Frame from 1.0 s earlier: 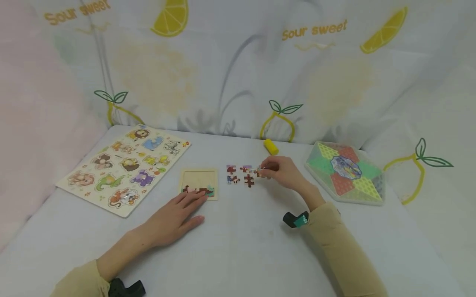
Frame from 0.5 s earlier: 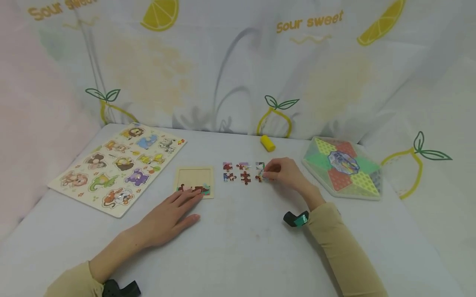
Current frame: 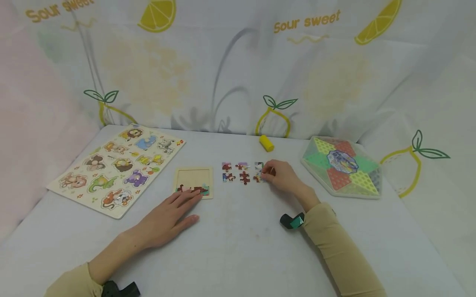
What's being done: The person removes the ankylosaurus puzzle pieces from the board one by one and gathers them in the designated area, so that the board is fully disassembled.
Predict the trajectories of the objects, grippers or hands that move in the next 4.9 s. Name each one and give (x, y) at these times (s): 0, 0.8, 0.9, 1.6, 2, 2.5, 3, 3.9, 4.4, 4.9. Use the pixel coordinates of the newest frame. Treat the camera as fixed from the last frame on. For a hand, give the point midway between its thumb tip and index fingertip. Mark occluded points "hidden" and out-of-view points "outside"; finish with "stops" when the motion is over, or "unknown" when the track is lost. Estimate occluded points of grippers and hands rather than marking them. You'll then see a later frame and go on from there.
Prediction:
left hand: (196, 207) (195, 207) (195, 207) (187, 200) (175, 193) stops
right hand: (258, 176) (259, 177) (259, 178) (259, 178) (259, 177) (203, 180) (176, 191) stops

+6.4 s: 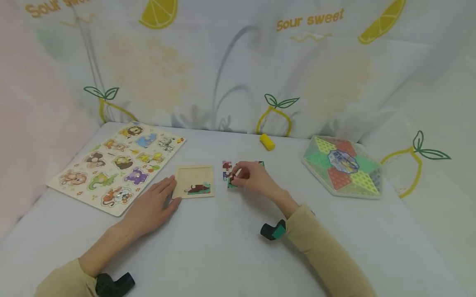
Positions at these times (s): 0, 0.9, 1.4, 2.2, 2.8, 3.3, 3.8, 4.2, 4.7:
right hand: (227, 180) (225, 187) (225, 187) (226, 192) (227, 192) (210, 184) (183, 192) stops

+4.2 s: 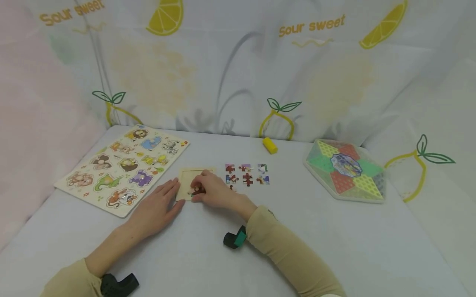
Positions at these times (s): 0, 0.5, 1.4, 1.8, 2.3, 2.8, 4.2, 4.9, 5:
brown edge jigsaw piece with green strip: (196, 192) (196, 192) (195, 192) (197, 190) (204, 186) (245, 183) (248, 193) stops
right hand: (187, 194) (187, 194) (186, 194) (187, 194) (194, 190) (236, 181) (247, 192) stops

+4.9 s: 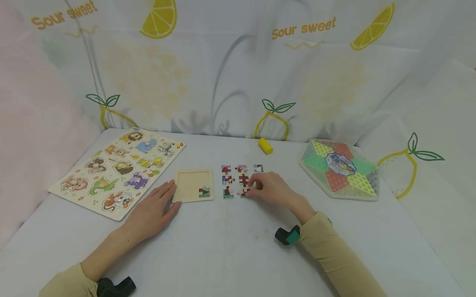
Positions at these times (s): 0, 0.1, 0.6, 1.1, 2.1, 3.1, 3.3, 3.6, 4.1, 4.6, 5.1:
teal green corner jigsaw piece: (205, 192) (205, 192) (205, 192) (205, 192) (205, 192) (203, 192) (203, 192) (205, 189) (203, 192) (203, 191) (216, 183)
right hand: (244, 193) (245, 194) (244, 194) (244, 194) (224, 183) (197, 193) (197, 192) (197, 192) (198, 194) (197, 195) (206, 188)

